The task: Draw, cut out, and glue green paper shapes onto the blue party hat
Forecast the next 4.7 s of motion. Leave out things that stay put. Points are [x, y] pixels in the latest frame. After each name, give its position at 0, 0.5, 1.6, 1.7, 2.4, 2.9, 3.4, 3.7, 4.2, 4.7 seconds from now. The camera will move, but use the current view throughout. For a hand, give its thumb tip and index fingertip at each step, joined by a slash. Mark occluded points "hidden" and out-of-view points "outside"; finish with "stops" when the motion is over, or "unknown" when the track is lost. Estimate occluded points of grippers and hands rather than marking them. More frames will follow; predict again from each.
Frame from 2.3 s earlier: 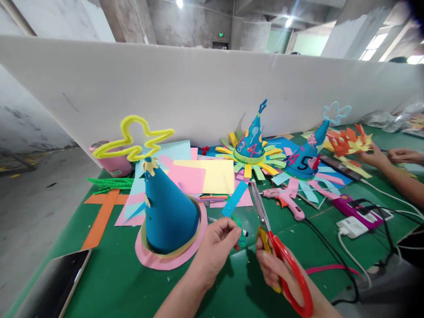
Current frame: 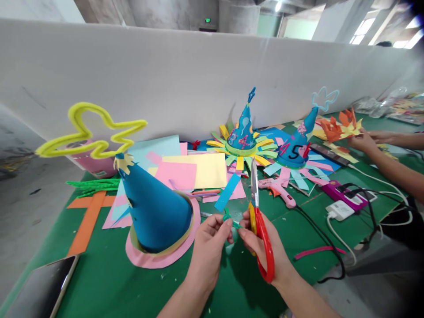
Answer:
red and yellow scissors: [257, 215] [254, 252] [253, 255] [253, 255] [250, 255] [250, 255] stops
small green paper cutout: [233, 223] [219, 215] [213, 215] stops
left hand: [232, 220]/[229, 230] [214, 209]/[214, 219] [210, 207]/[211, 217] stops
right hand: [236, 226]/[243, 219] [257, 268]/[251, 258] [253, 273]/[247, 277] [251, 272]/[246, 276] [253, 271]/[244, 278] [256, 273]/[245, 280] [258, 272]/[245, 281] [261, 274]/[245, 279] [258, 272]/[245, 281] [257, 270]/[246, 279]

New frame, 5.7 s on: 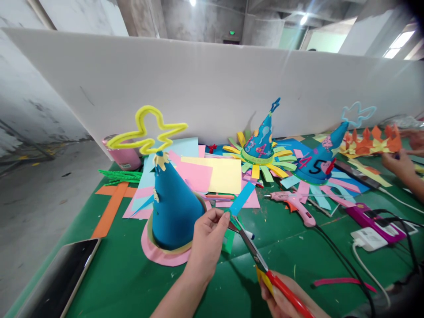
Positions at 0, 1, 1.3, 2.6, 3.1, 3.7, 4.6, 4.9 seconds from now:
red and yellow scissors: hidden [278, 231] [277, 230] [287, 243] [240, 255] [239, 252] [277, 233] [286, 228]
small green paper cutout: [233, 219] [232, 252] [225, 262] [220, 264] stops
left hand: [231, 213]/[231, 224] [230, 242]/[227, 258] [224, 251]/[221, 268] [219, 255]/[216, 272] [218, 255]/[216, 270] [217, 255]/[215, 270] [220, 259]/[217, 274] [221, 260]/[217, 276]

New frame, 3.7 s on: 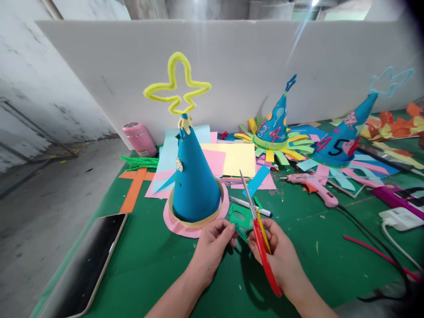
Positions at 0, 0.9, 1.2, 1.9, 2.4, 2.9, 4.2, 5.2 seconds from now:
red and yellow scissors: [257, 223] [294, 211] [304, 207] stops
small green paper cutout: [241, 232] [241, 234] [242, 233] [241, 235] [240, 226] [237, 221] [232, 222] [233, 226]
left hand: [236, 224]/[235, 238] [239, 227]/[237, 241] [240, 228]/[237, 242] [239, 228]/[236, 241] [238, 227]/[239, 241] [240, 235]/[235, 242] [233, 221]/[228, 229] [233, 221]/[229, 231]

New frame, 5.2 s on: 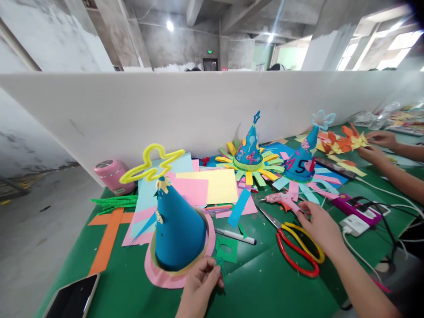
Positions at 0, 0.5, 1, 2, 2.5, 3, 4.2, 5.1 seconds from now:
small green paper cutout: [221, 269] [209, 274] [209, 262] [242, 253] [237, 249] [223, 250] [225, 250] [227, 252]
pink hot glue gun: [286, 202] [287, 203] [291, 198] [248, 213] [257, 209] [275, 231] [276, 242] [276, 245]
left hand: [221, 264]/[218, 275] [208, 269]/[206, 283] [208, 262]/[206, 274] [247, 269]/[249, 270] [235, 255]/[236, 262] [222, 250]/[221, 261] [223, 256]/[224, 260] [225, 257]/[226, 260]
right hand: [299, 211]/[299, 207] [295, 212]/[296, 210] [298, 217]/[296, 220] [247, 243]/[250, 231] [261, 229]/[257, 228] [277, 255]/[269, 248] [282, 276]/[272, 261] [283, 277]/[271, 257]

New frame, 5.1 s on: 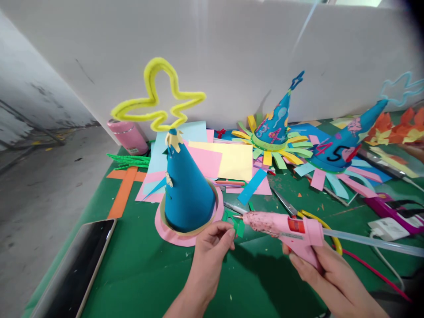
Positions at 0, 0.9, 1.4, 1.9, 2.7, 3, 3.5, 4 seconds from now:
right hand: [295, 262]/[283, 240] [299, 263]/[288, 242] [296, 263]/[285, 248] [300, 264]/[288, 242] [298, 264]/[284, 242] [299, 267]/[286, 246] [300, 267]/[288, 244] [297, 267]/[287, 242]

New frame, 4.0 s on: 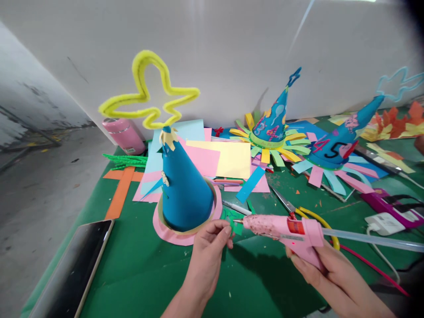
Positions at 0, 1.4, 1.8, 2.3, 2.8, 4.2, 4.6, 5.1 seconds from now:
pink hot glue gun: [291, 231] [287, 233] [287, 234] [297, 223] [300, 231] [293, 244] [295, 245] [294, 238]
left hand: [231, 226]/[231, 230] [233, 226]/[232, 226] [232, 226]/[231, 225] [224, 223]/[226, 224] [237, 226]/[241, 229] [226, 225]/[231, 235] [223, 222]/[228, 234] [227, 224]/[233, 242]
right hand: [295, 263]/[285, 239] [293, 267]/[281, 237] [292, 266]/[281, 242] [300, 254]/[289, 233] [304, 263]/[293, 239] [298, 274]/[288, 255] [300, 273]/[292, 259] [300, 270]/[287, 250]

